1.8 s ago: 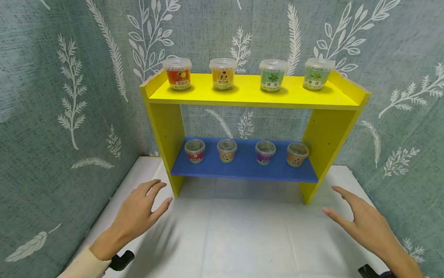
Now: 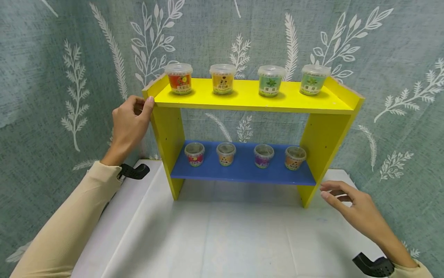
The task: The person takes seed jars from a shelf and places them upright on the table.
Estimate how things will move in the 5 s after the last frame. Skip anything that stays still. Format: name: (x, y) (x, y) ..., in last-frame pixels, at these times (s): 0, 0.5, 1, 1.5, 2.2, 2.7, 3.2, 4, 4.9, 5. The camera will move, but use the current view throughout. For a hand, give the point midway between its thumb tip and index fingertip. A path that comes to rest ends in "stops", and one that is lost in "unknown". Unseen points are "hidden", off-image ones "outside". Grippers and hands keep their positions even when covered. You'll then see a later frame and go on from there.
green-label seed jar: (314, 80) (314, 80) (314, 80) (314, 80) (314, 80) (314, 80) (312, 80) (312, 80) (321, 83) (322, 83)
right hand: (315, 189) (322, 166) (323, 137) (324, 112) (318, 81) (319, 66) (315, 66) (311, 69) (319, 74) (321, 75)

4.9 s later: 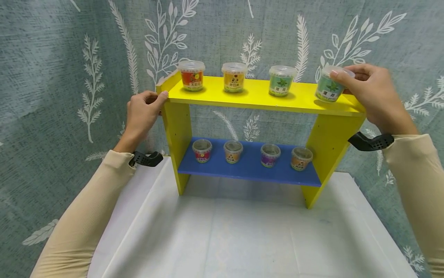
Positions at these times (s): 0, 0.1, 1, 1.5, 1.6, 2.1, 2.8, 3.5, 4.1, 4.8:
green-label seed jar: (332, 84) (334, 85) (348, 100) (354, 113) (354, 117) (352, 137) (344, 164) (337, 181) (331, 192) (322, 207)
right hand: (331, 76) (333, 77) (347, 90) (353, 104) (353, 106) (351, 127) (343, 158) (336, 175) (329, 187) (318, 202)

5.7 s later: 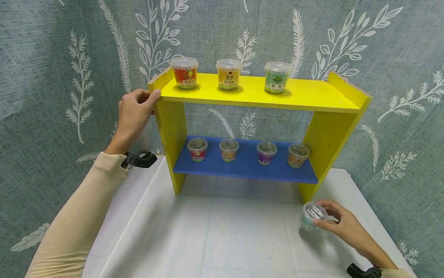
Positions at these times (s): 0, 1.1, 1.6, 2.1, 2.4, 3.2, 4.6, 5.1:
green-label seed jar: (313, 216) (307, 220) (305, 221) (306, 222) stops
right hand: (308, 210) (302, 213) (300, 213) (300, 215) (300, 215) (308, 205) (307, 161) (305, 139)

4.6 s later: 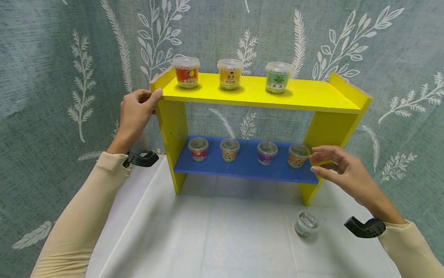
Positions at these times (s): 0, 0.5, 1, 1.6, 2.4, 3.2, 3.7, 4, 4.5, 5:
right hand: (307, 161) (305, 139) (301, 118) (292, 96) (287, 70) (278, 65) (274, 65) (274, 66) (276, 68) (279, 68)

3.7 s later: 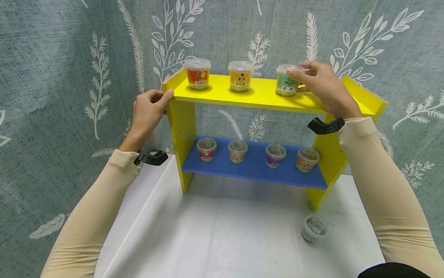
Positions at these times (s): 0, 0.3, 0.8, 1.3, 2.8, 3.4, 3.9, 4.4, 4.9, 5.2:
green-label seed jar: (289, 80) (288, 80) (291, 81) (294, 81) (307, 92) (313, 101) (312, 115) (309, 134) (302, 153) (301, 163)
right hand: (285, 68) (285, 69) (287, 71) (290, 70) (305, 84) (312, 92) (311, 108) (308, 125) (299, 146) (297, 156)

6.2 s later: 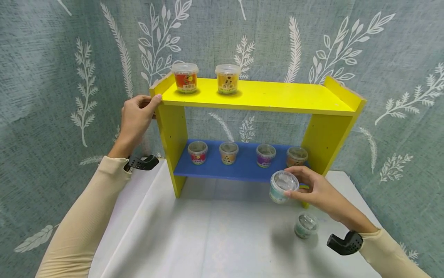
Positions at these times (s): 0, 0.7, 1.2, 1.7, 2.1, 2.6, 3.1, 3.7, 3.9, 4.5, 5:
green-label seed jar: (283, 187) (281, 199) (281, 207) (281, 212) (280, 214) (280, 215) (280, 218) stops
right hand: (278, 181) (276, 194) (276, 202) (276, 207) (276, 208) (274, 209) (273, 213) (274, 217) (275, 214) (278, 201) (274, 189)

